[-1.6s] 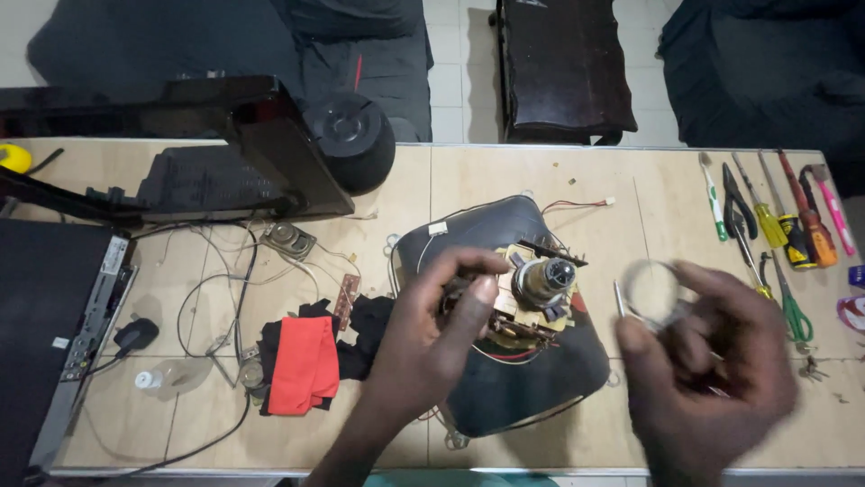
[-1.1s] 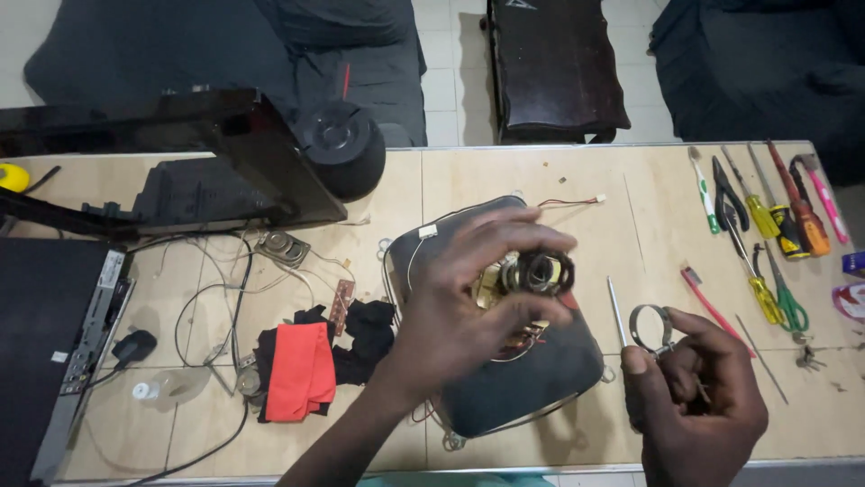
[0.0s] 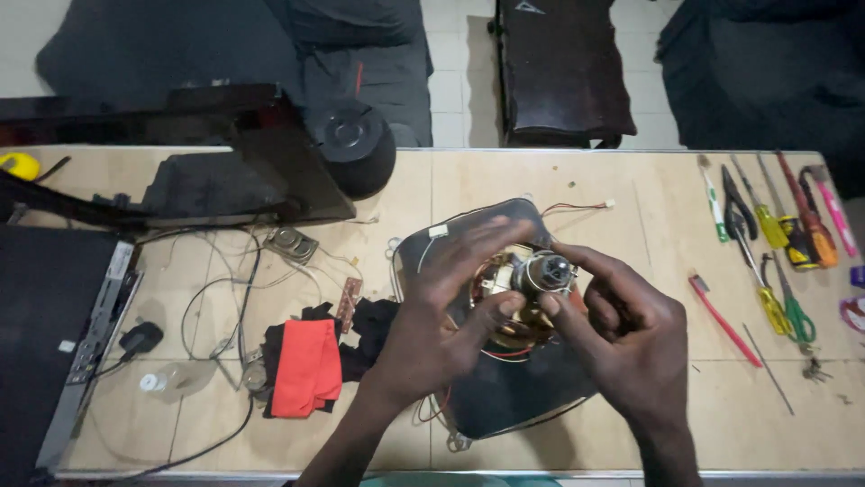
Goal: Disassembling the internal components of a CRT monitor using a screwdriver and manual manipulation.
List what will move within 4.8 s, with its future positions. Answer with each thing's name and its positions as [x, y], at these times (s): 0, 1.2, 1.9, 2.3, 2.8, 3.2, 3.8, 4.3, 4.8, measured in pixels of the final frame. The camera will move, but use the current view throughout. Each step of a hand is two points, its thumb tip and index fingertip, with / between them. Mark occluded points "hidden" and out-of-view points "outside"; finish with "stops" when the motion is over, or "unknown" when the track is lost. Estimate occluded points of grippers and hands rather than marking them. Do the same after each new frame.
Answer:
metal clamp ring: [550, 273] [555, 304] [598, 384] [567, 384] [560, 393] [566, 412] [568, 414] [577, 284] [556, 275]
left hand: [520, 299]/[527, 232] [554, 300]/[559, 253] [550, 402]/[548, 369] [554, 381]/[566, 356] [558, 377]/[563, 371] [568, 386]/[579, 379] [567, 389]/[580, 385] [568, 263]/[586, 250] [557, 300]/[566, 247]
right hand: [548, 300]/[558, 248] [561, 312]/[563, 267] [602, 385]/[604, 356] [588, 400]/[583, 361] [566, 413]/[591, 409] [580, 424]/[609, 409] [580, 432]/[600, 417] [599, 297]/[611, 292] [579, 293]/[584, 288]

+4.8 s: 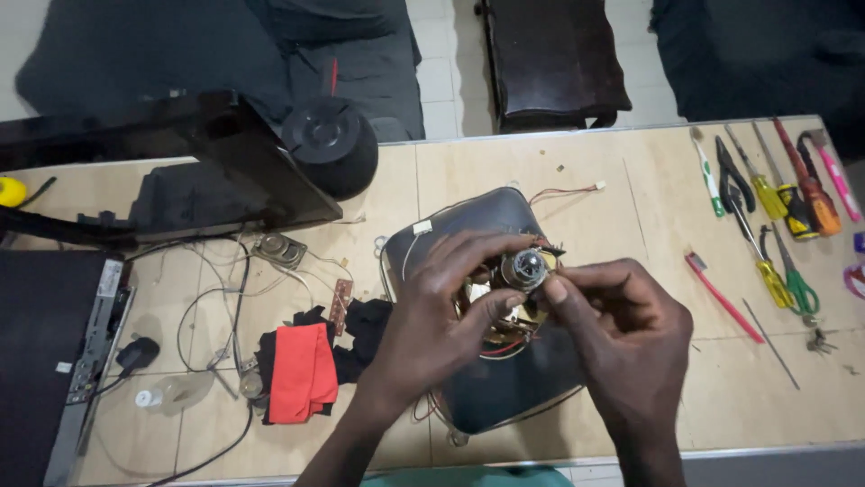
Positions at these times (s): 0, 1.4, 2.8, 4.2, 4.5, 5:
long black-handled screwdriver: [634, 323] [634, 323] [634, 323] [600, 416] [600, 415] [600, 426]
left hand: [527, 297]/[533, 241] [547, 297]/[553, 251] [543, 293]/[546, 260] [542, 303]/[542, 260] [542, 301]/[540, 264] [529, 296]/[534, 256]
right hand: [552, 287]/[559, 281] [553, 304]/[560, 292] [568, 286]/[560, 304] [629, 459]/[614, 447] [628, 470]/[619, 452] [631, 481]/[620, 475]

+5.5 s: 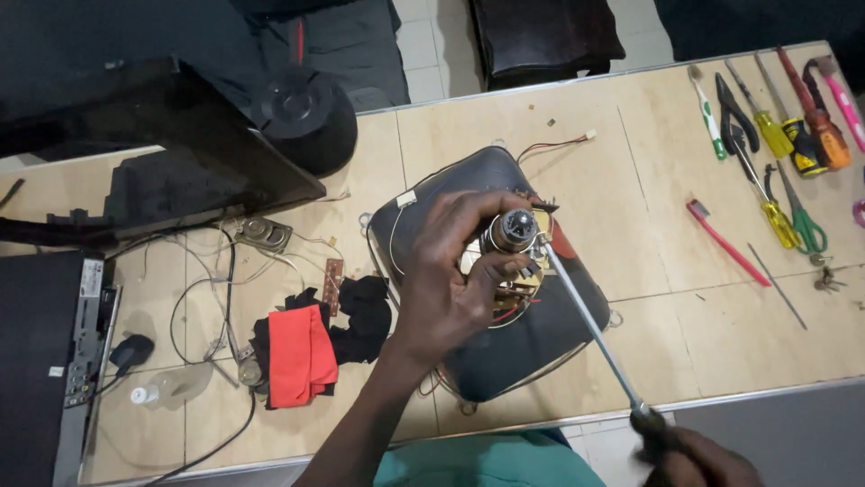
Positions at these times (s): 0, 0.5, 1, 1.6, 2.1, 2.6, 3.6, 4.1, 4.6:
left hand: [512, 251]/[524, 206] [520, 252]/[524, 210] [496, 260]/[527, 211] [502, 257]/[529, 214] [513, 253]/[525, 210] [509, 254]/[522, 212] [516, 246]/[520, 208] [510, 254]/[522, 208] [520, 250]/[525, 206]
right hand: [679, 452]/[639, 439] [634, 457]/[669, 445] outside/[694, 458] [676, 474]/[697, 448] [679, 483]/[666, 444] [675, 452]/[642, 449] unknown

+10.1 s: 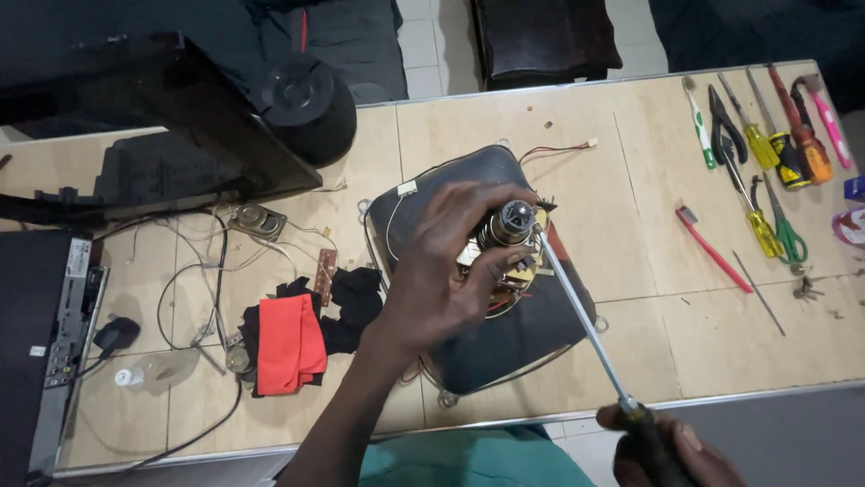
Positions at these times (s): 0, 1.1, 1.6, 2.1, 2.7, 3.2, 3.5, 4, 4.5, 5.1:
CRT picture tube with yoke: [482, 272] [482, 272] [477, 266] [481, 254] [503, 236] [489, 233] stops
metal clamp ring: [512, 226] [510, 192] stops
long black-handled screwdriver: [612, 376] [684, 344] [627, 312] [632, 278] [622, 291] [615, 300] stops
red folded cloth: hidden [281, 344] [281, 344] [281, 344] [281, 344] [286, 328] [251, 388] [179, 381] [243, 331] [227, 346]
black rag: [346, 314] [346, 314] [346, 314] [346, 314] [346, 314] [346, 314] [346, 314] [311, 327] [397, 345] [403, 345]
left hand: [520, 245]/[528, 201] [497, 248]/[494, 187] [421, 354]/[393, 308] [443, 328]/[392, 278] [463, 364]/[435, 306] [308, 372]/[249, 328] [261, 398]/[202, 376] [170, 426]/[115, 395] [227, 379]/[212, 325] [335, 311]/[304, 282]
right hand: [679, 422]/[601, 412] [684, 406]/[667, 394] [598, 331]/[614, 329] [599, 291]/[616, 297] [625, 224]/[616, 204] unknown

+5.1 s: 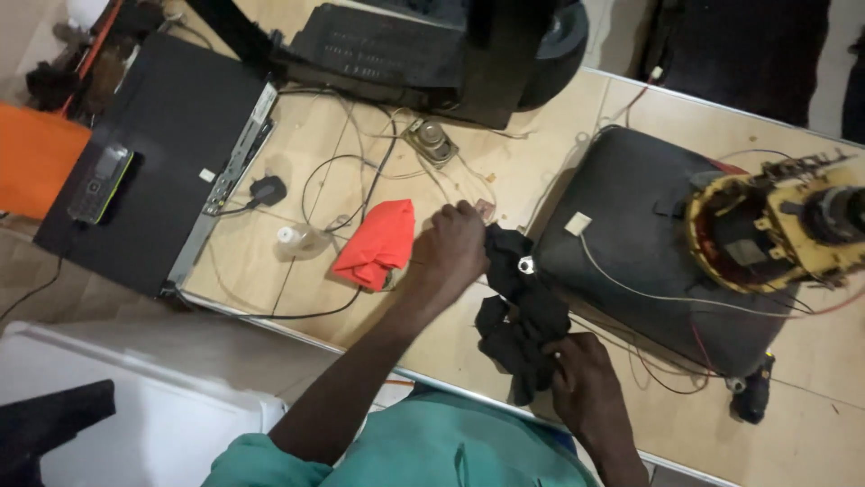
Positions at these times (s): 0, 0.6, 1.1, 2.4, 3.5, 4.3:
black rag: [522, 319] [516, 304] [517, 301] [521, 322] stops
small brown circuit board: [482, 211] [386, 169] [405, 230] [848, 412] [793, 437] [690, 374]
red toothbrush: outside outside hidden outside outside [771, 350]
left hand: [478, 259]/[462, 219] [369, 193]/[370, 188] [390, 273]/[391, 255] outside/[857, 405] [820, 439]/[813, 425] [443, 319]/[435, 287]
right hand: [559, 374]/[547, 352] [523, 365]/[548, 347] [520, 360]/[546, 338] outside [813, 471]/[797, 461] [682, 368]/[757, 343]

